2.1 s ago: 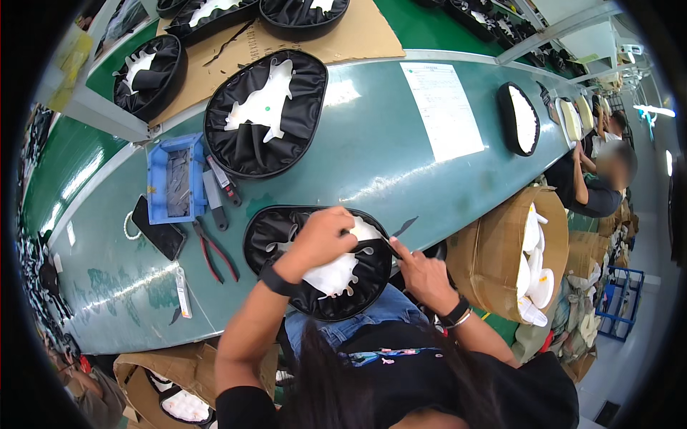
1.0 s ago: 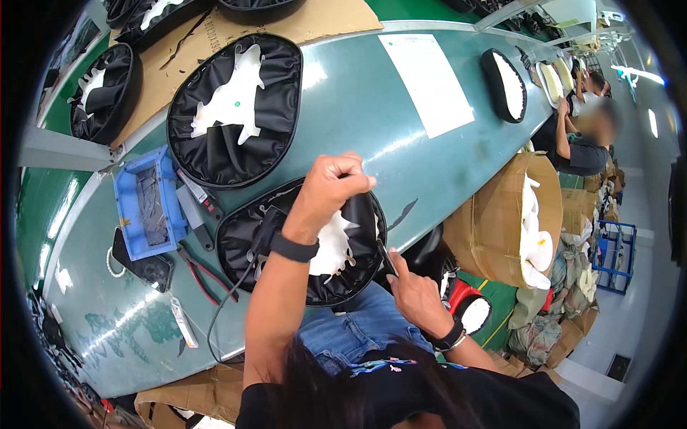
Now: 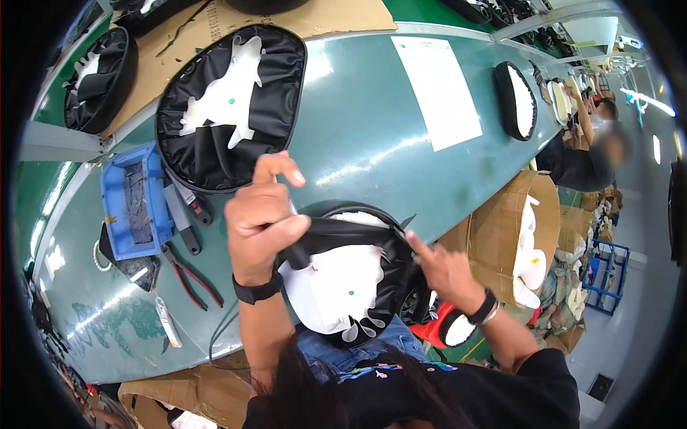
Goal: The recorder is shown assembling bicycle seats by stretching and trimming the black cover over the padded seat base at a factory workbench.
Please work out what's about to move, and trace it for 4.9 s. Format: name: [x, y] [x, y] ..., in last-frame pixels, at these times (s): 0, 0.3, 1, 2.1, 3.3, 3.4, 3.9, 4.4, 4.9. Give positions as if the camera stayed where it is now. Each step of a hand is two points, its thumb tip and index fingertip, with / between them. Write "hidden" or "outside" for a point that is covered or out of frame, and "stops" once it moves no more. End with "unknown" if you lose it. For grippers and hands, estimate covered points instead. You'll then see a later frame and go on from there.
black bicycle seat with white base: [349, 275] [349, 267] [329, 288] [321, 255] [350, 273] [352, 270] [352, 251] [196, 363] hidden
red and black utility knife: [406, 237] [405, 273] [360, 221] [407, 265] [369, 199] [389, 209] [436, 239] [366, 216] [443, 83]
black and white cover offcut: hidden hidden hidden hidden hidden hidden [307, 340] [301, 326] hidden
left hand: [308, 220]/[280, 228] [139, 256]/[154, 257] [343, 256]/[332, 254] [391, 275]/[383, 263] [339, 208]/[326, 217] [332, 206]/[313, 222] [281, 358]/[268, 342] [218, 395]/[222, 382] [291, 241]/[273, 232]
right hand: [420, 259]/[409, 231] [408, 294]/[413, 264] [363, 246]/[359, 196] [420, 284]/[414, 258] [409, 211]/[375, 198] [413, 227]/[386, 204] [416, 258]/[437, 220] [359, 237]/[354, 210] [429, 86]/[436, 91]

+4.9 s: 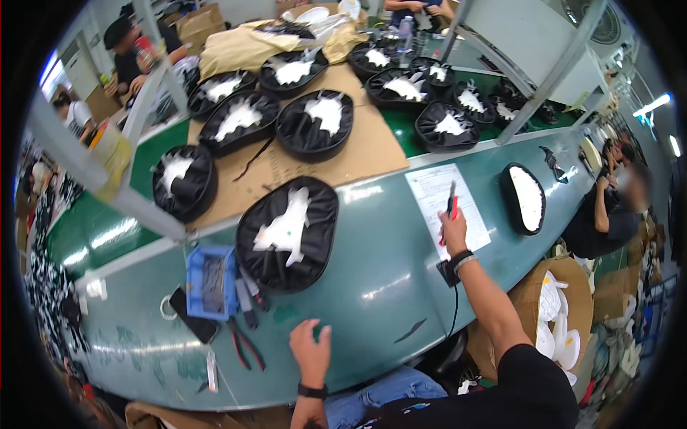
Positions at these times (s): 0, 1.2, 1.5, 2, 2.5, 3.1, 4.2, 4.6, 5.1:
black bicycle seat with white base: [445, 127] [364, 372] [349, 381] [348, 377] [350, 375] [351, 374] [352, 368] [348, 364] [332, 359]
red and black utility knife: [451, 208] [422, 346] [398, 344] [389, 347] [407, 350] [421, 367] [388, 321] [408, 351] [427, 362]
left hand: [326, 333]/[314, 325] [307, 371]/[298, 364] [362, 350]/[345, 354] [367, 352]/[360, 362] [383, 359]/[374, 355] [379, 355]/[366, 358] [358, 329]/[351, 330] [334, 321]/[318, 325] [261, 332]/[252, 322]
right hand: [440, 213]/[447, 215] [415, 358]/[416, 337] [395, 355]/[392, 336] [406, 357]/[379, 343] [423, 358]/[398, 345] [426, 382]/[421, 360] [402, 331]/[385, 314] [412, 367]/[410, 342] [411, 377]/[425, 347]

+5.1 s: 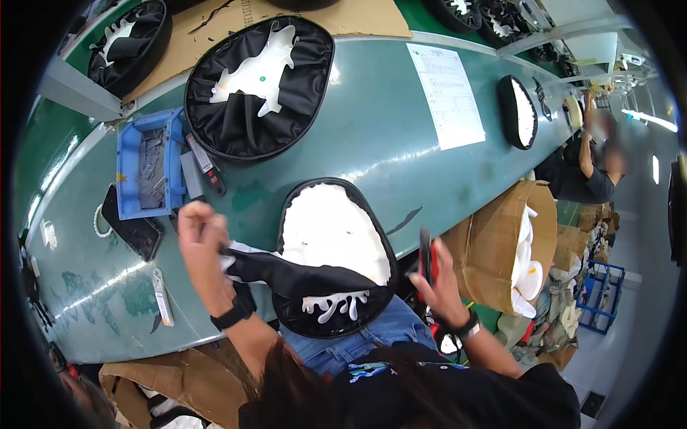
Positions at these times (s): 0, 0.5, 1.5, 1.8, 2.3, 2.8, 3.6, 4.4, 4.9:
black bicycle seat with white base: [335, 257] [342, 279] [336, 255] [330, 255] [353, 265] [354, 254] [352, 248] [339, 247] [339, 235]
red and black utility knife: [428, 261] [355, 178] [416, 229] [407, 265] [368, 187] [405, 206] [417, 231] [403, 233] [409, 199]
black and white cover offcut: hidden hidden hidden hidden hidden hidden [281, 267] [322, 258] [255, 323]
left hand: [217, 226]/[204, 212] [392, 253]/[382, 246] [400, 228]/[389, 224] [357, 179]/[343, 192] [342, 216]/[333, 209] [346, 217]/[329, 225] [158, 308]/[164, 299] [356, 243]/[345, 233] [291, 326]/[273, 313]
right hand: [407, 280]/[427, 242] [362, 212]/[353, 170] [420, 249]/[421, 217] [413, 283]/[419, 252] [387, 197]/[358, 183] [419, 221]/[399, 195] [425, 249]/[415, 217] [409, 253]/[410, 220] [387, 223]/[401, 196]

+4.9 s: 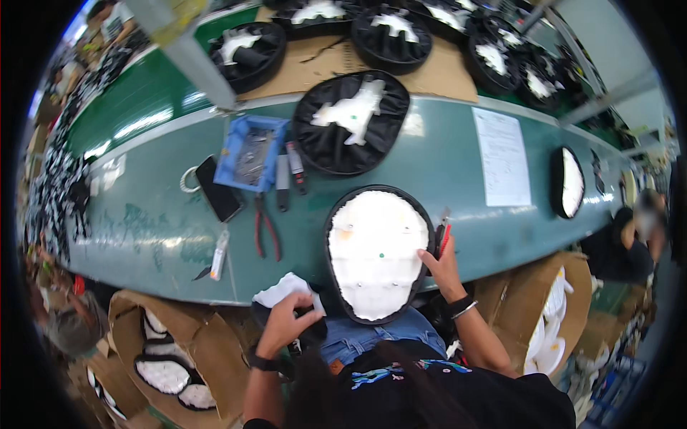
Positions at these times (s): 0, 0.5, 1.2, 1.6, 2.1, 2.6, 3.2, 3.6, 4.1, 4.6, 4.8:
black bicycle seat with white base: [379, 254] [163, 354] hidden hidden hidden hidden hidden hidden hidden hidden hidden
black bicycle seat with white base: [492, 60] [492, 60] [490, 65] [444, 223] [402, 271] [383, 274] [384, 268] [393, 263] [379, 257] [383, 241] [379, 239]
red and black utility knife: [442, 238] [429, 201] [490, 116] [459, 287] [432, 251] [416, 247] [443, 265] [451, 283] [437, 268] [432, 270] [438, 257]
left hand: [316, 314]/[305, 301] [193, 357]/[194, 347] [346, 235]/[348, 236] [383, 224]/[372, 216] [368, 267]/[357, 252] [388, 253]/[379, 255] [398, 272]/[386, 267] [411, 272]/[400, 269] [419, 257]/[409, 252] [416, 229]/[405, 236] [420, 244]/[413, 241]
right hand: [420, 253]/[436, 235] [423, 204]/[425, 195] [487, 107]/[488, 109] [450, 291]/[451, 290] [422, 261]/[426, 243] [429, 263]/[409, 240] [452, 276]/[430, 256] [455, 298]/[443, 270] [449, 283]/[446, 258] [436, 291]/[441, 264] [438, 272]/[441, 244]

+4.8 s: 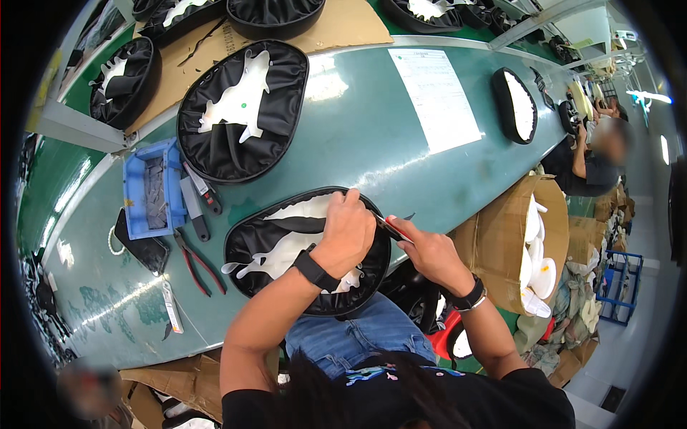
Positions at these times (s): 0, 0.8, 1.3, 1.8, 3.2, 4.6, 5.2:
black bicycle seat with white base: [309, 253] [341, 279] [335, 269] [321, 270] [314, 265] [326, 279] [308, 277]
red and black utility knife: [395, 231] [371, 217] [396, 246] [378, 223] [417, 259] [405, 253] [393, 274]
left hand: [369, 222]/[361, 221] [337, 243]/[324, 252] [299, 222]/[278, 229] [346, 225]/[333, 228] [219, 229]/[216, 224] [377, 258]/[362, 269] [327, 218]/[324, 235]
right hand: [401, 246]/[394, 215] [393, 221]/[366, 206] [413, 264]/[391, 236] [403, 235]/[375, 213] [400, 275]/[422, 239] [419, 269]/[407, 244] [406, 288]/[401, 260]

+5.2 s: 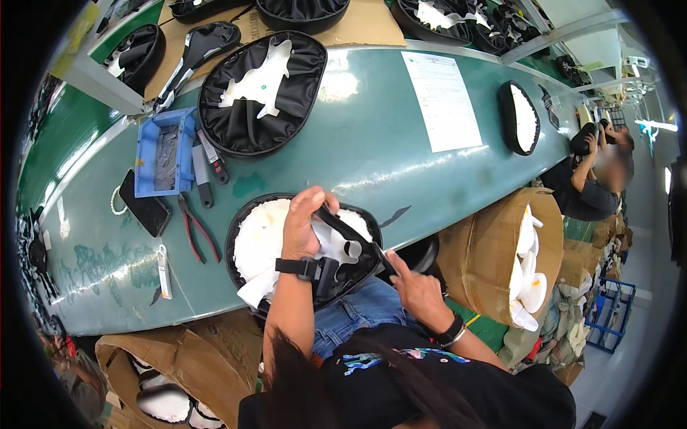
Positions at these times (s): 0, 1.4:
black bicycle seat with white base: [305, 253] [327, 249]
red and black utility knife: [386, 263] [370, 191]
left hand: [330, 196]/[325, 213] [343, 212]/[328, 227]
right hand: [397, 279]/[395, 249] [391, 211]/[377, 180]

